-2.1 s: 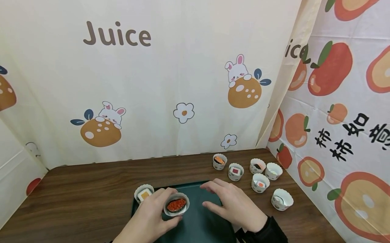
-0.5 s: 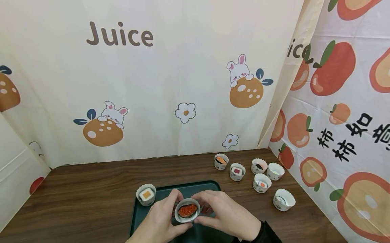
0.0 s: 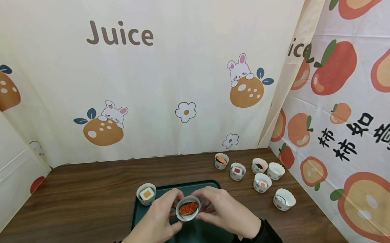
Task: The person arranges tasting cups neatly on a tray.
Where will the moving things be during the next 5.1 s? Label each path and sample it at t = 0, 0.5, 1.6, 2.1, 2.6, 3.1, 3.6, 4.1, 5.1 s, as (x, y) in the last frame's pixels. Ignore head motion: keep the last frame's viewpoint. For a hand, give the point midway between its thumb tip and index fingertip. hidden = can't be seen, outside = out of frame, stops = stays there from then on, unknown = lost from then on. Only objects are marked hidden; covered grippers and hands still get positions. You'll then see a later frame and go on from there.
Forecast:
white paper cup with red roe sushi: (188, 209) (190, 209) (193, 207) (195, 208) (197, 208) (196, 209) (190, 204) (182, 196) (169, 191)
left hand: (186, 215) (187, 215) (186, 213) (187, 215) (189, 215) (177, 207) (146, 186) (134, 180) (129, 177)
right hand: (193, 210) (192, 209) (190, 210) (191, 210) (192, 209) (192, 209) (184, 204) (178, 196) (164, 193)

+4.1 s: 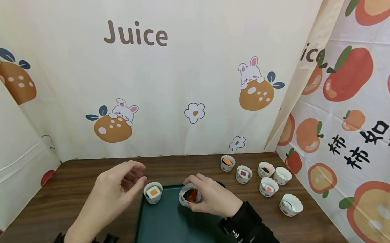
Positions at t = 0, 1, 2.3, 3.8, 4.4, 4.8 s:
white paper cup with red roe sushi: (190, 196) (176, 190) stops
left hand: (144, 177) (139, 174) (142, 175) (151, 181) (160, 182) (167, 187)
right hand: (186, 196) (171, 192) (170, 191) (196, 190) (205, 192) (215, 187)

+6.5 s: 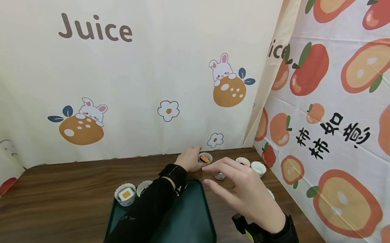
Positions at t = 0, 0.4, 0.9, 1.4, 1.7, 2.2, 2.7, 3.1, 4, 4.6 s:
white paper cup with orange sushi: (205, 160) (205, 160) (205, 160) (206, 160) (206, 160) (205, 159) (204, 160) (203, 161) (189, 161) (177, 170)
left hand: (203, 158) (206, 160) (205, 162) (206, 161) (206, 161) (205, 160) (204, 163) (203, 165) (192, 164) (181, 174)
right hand: (204, 180) (204, 179) (205, 177) (206, 175) (208, 172) (207, 172) (207, 172) (207, 172) (207, 172) (203, 173)

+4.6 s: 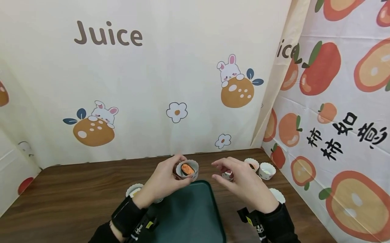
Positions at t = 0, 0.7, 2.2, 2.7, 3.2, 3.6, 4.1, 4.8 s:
white paper cup with orange sushi: (187, 170) (178, 189) (187, 191) (185, 188) (176, 186) (173, 187) stops
left hand: (190, 174) (185, 191) (182, 196) (154, 188) (137, 182) stops
right hand: (212, 174) (193, 187) (186, 193) (183, 191) (176, 190) (173, 191) stops

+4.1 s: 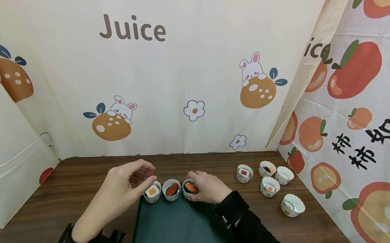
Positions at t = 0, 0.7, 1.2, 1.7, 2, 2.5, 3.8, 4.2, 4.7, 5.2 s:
left hand: (155, 178) (156, 180) (158, 180) (160, 181) (162, 182) (168, 183) (174, 184) stops
right hand: (187, 192) (188, 192) (189, 191) (188, 191) (188, 190) (194, 190) (231, 173) (236, 173) (238, 174) (236, 177)

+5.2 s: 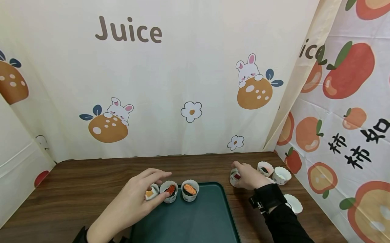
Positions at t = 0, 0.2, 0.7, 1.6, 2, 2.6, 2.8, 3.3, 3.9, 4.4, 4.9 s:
white paper cup with red-centered square sushi roll: (238, 177) (237, 177) (236, 177) (232, 174) (228, 177) (223, 181) (222, 183) (216, 187) (209, 193) (204, 196) (201, 195)
left hand: (170, 186) (170, 186) (169, 186) (170, 186) (171, 185) (176, 187) (179, 189) (186, 194) (193, 200) (194, 204) (191, 203)
right hand: (234, 178) (233, 179) (233, 180) (229, 176) (225, 178) (218, 184) (217, 185) (211, 189) (204, 195) (198, 199) (196, 198)

